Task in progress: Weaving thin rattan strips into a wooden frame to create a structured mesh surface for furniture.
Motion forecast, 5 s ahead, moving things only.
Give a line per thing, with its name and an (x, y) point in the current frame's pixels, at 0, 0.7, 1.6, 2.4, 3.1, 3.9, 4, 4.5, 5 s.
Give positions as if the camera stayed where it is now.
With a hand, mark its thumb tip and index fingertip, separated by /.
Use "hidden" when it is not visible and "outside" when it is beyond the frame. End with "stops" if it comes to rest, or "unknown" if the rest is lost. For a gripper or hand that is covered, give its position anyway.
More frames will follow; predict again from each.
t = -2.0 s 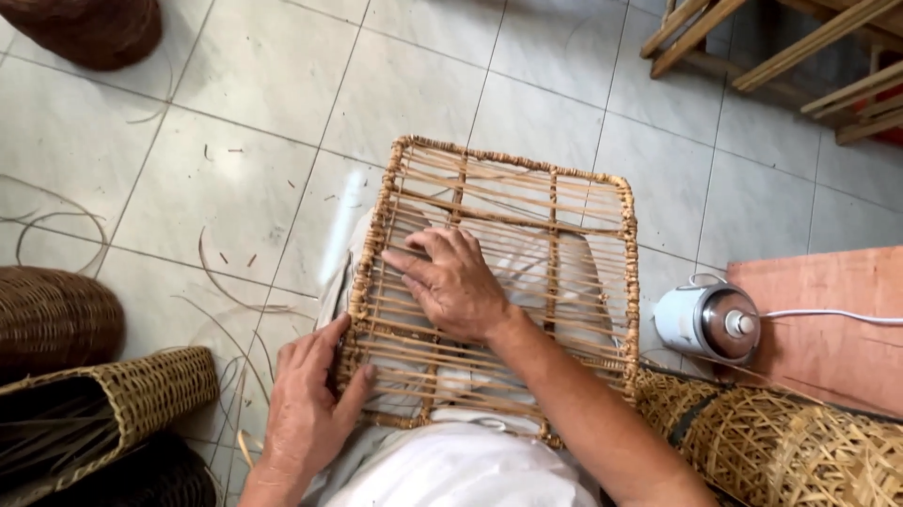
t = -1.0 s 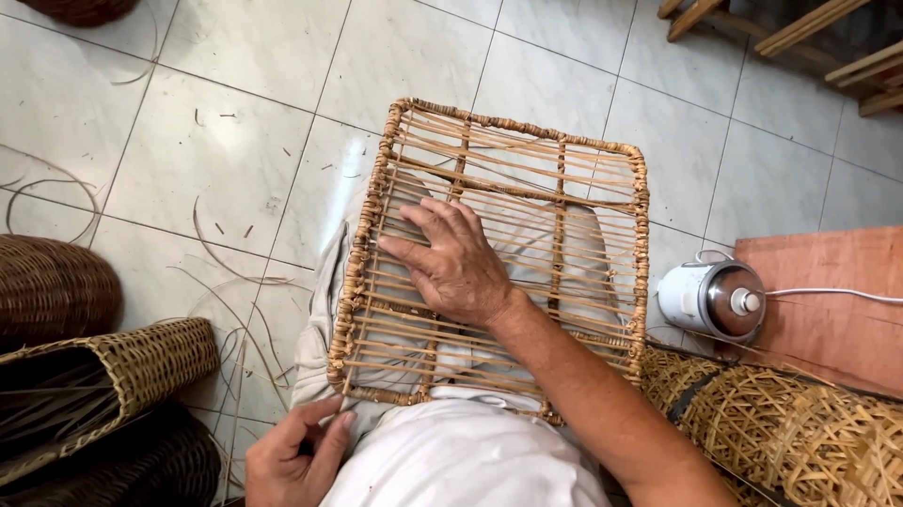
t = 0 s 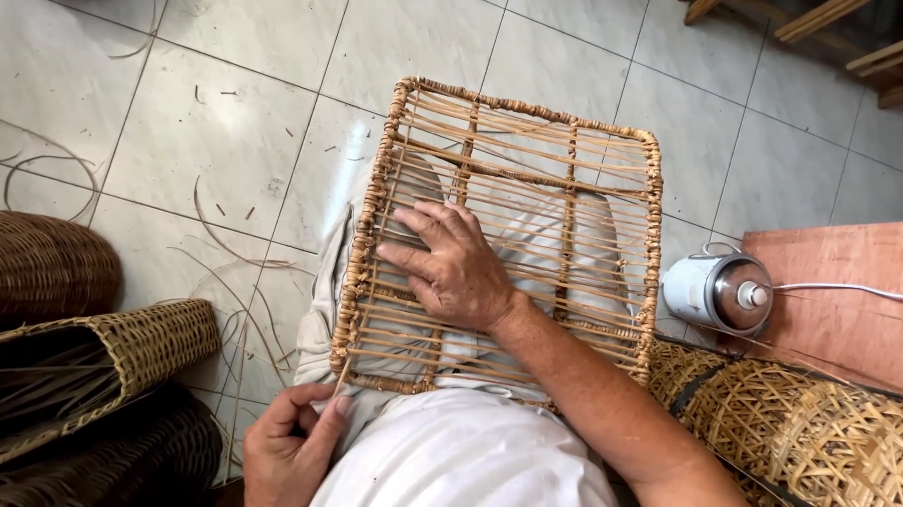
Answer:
rectangular rattan frame with strung strips: (506, 248) (505, 247) (505, 244) (502, 243) (499, 242) (497, 253) (497, 255) (495, 265) (496, 265)
long thin rattan weaving strip: (341, 377) (344, 373) (351, 376) (352, 376) (354, 373) (359, 370) (360, 368) (361, 363) (363, 362)
left hand: (344, 406)/(337, 394) (332, 387)/(344, 408) (342, 394)/(351, 414) (347, 393)/(352, 412) (350, 391)/(354, 409) (354, 389)/(358, 405) (354, 389)/(358, 406) (354, 383)/(359, 399) (355, 381)/(358, 402)
right hand: (415, 274)/(382, 248) (415, 276)/(382, 249) (423, 286)/(379, 265) (420, 301)/(379, 278) (415, 302)/(374, 287) (411, 322)/(382, 311) (413, 324)/(382, 311) (425, 335)/(389, 318) (410, 340)/(377, 326)

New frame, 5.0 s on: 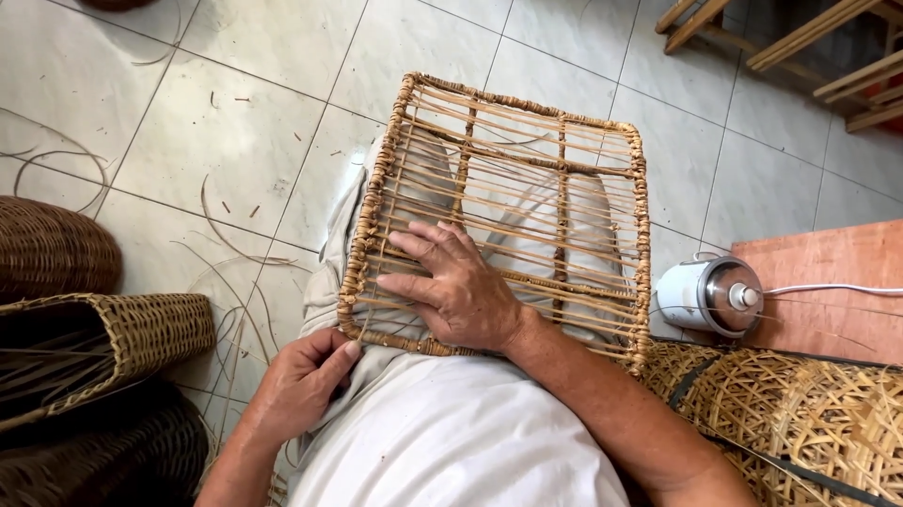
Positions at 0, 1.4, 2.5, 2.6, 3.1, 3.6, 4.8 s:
long thin rattan weaving strip: (361, 334) (351, 336) (344, 329) (344, 329) (372, 320) (379, 343) (376, 342)
left hand: (353, 348)/(355, 370) (338, 356)/(343, 345) unknown
right hand: (413, 299)/(382, 279) (418, 236)/(376, 208) (390, 240)/(367, 208) (393, 244)/(370, 213) (430, 222)/(423, 189) (433, 239)/(419, 200) (418, 179)/(425, 132)

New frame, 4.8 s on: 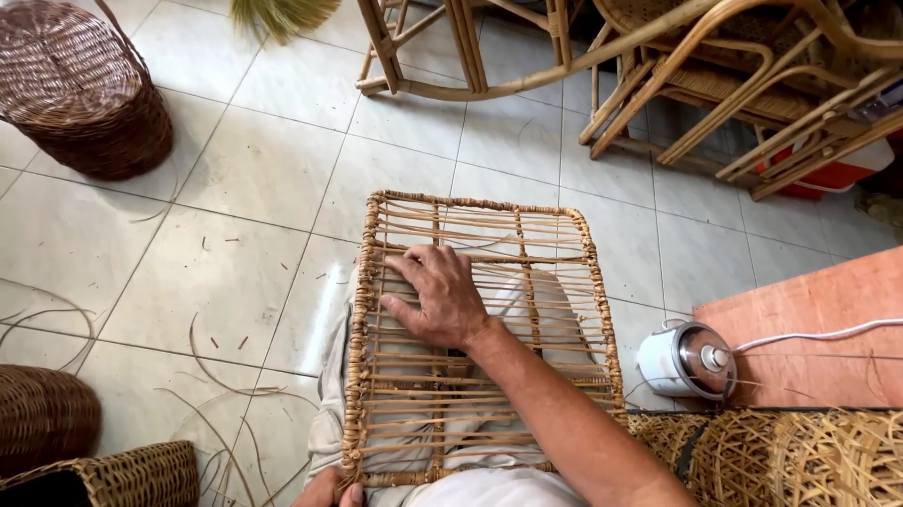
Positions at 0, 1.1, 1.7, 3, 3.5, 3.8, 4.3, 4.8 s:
left hand: (358, 488)/(349, 490) (350, 491)/(345, 506) (351, 492)/outside (358, 490)/outside (355, 493)/outside (350, 490)/outside (347, 485)/outside (335, 473)/(342, 461)
right hand: (386, 298)/(388, 257) (376, 285)/(384, 238) (388, 336)/(367, 313) (394, 381)/(361, 365) (394, 381)/(367, 368) (392, 395)/(364, 362) (380, 449)/(327, 408) (370, 456)/(323, 422)

